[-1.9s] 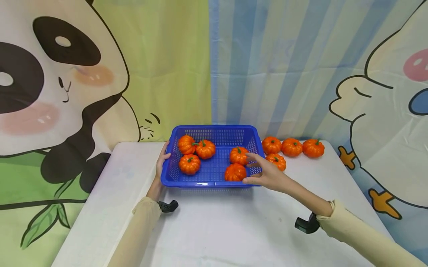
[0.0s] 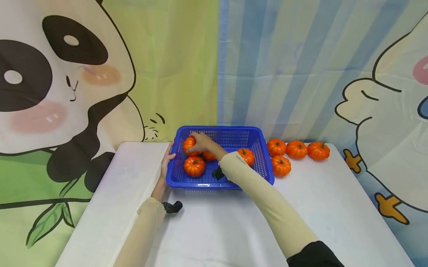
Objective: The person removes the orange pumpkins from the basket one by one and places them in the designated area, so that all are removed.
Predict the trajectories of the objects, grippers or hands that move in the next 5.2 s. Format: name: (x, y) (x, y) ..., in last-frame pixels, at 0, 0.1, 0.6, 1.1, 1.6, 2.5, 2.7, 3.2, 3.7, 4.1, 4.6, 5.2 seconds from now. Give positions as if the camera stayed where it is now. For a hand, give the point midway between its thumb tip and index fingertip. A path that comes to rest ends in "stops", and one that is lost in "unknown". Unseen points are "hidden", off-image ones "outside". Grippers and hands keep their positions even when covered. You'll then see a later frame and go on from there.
orange pumpkin: (191, 146) (191, 145) (207, 149) (254, 186) (277, 194) (296, 193) (298, 193) (304, 188) (310, 182) (313, 181) (311, 173) (304, 167)
right hand: (186, 144) (185, 143) (203, 149) (252, 183) (277, 190) (299, 189) (300, 191) (306, 186) (313, 183) (316, 179) (315, 171) (307, 168)

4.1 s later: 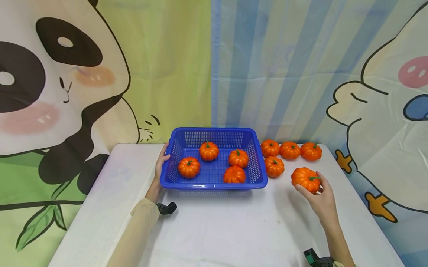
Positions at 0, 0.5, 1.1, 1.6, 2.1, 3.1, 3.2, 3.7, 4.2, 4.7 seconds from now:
orange pumpkin: (305, 181) (303, 173) (296, 167) stops
orange pumpkin: (235, 176) (235, 176) (235, 176) (235, 176) (235, 176) (234, 175) (234, 175) (231, 171) (246, 172) (262, 169)
right hand: (308, 179) (307, 171) (300, 168) (302, 167) (287, 170) (232, 172) (231, 173) (227, 168) (243, 169) (259, 166)

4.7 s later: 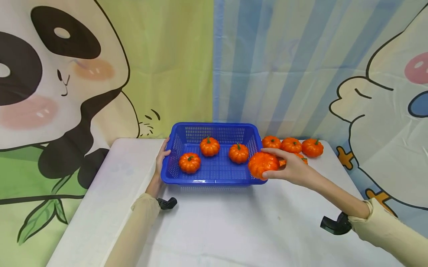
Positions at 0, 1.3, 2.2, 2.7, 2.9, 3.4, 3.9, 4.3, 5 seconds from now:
orange pumpkin: (263, 165) (301, 155) (316, 154) (320, 152) (320, 153) (320, 154) (324, 154) (324, 156) (328, 157)
right hand: (261, 163) (298, 151) (315, 151) (316, 149) (318, 150) (317, 150) (322, 149) (323, 152) (325, 155)

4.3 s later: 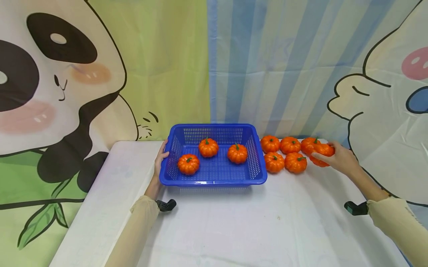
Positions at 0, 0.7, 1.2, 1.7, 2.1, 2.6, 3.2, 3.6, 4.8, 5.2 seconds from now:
orange pumpkin: (322, 154) (327, 155) (323, 157) (321, 159) (317, 161) stops
right hand: (322, 151) (324, 153) (324, 154) (323, 160) (317, 160) (322, 156) (280, 158) (253, 162) (201, 147) (202, 144)

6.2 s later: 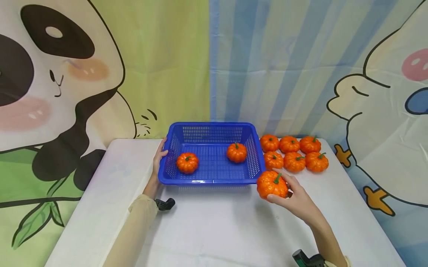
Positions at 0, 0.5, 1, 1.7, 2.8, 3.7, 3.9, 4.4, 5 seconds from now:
orange pumpkin: (272, 186) (285, 190) (276, 180) (279, 181) stops
right hand: (270, 182) (283, 185) (275, 176) (277, 178) (276, 177) (257, 177) (249, 177) (234, 180) (210, 160)

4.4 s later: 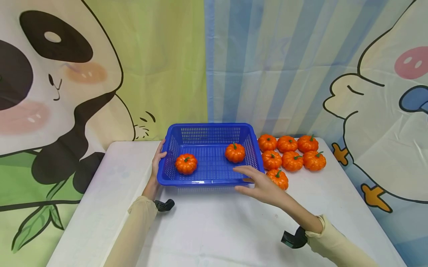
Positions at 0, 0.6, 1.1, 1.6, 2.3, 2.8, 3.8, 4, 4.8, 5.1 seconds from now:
orange pumpkin: (186, 165) (186, 165) (186, 165) (187, 164) (187, 155) (215, 177) (272, 195) (294, 185) (300, 180) (300, 181)
right hand: (233, 180) (209, 161) (187, 159) (183, 162) (184, 153) (212, 176) (270, 194) (293, 182) (304, 179) (302, 179)

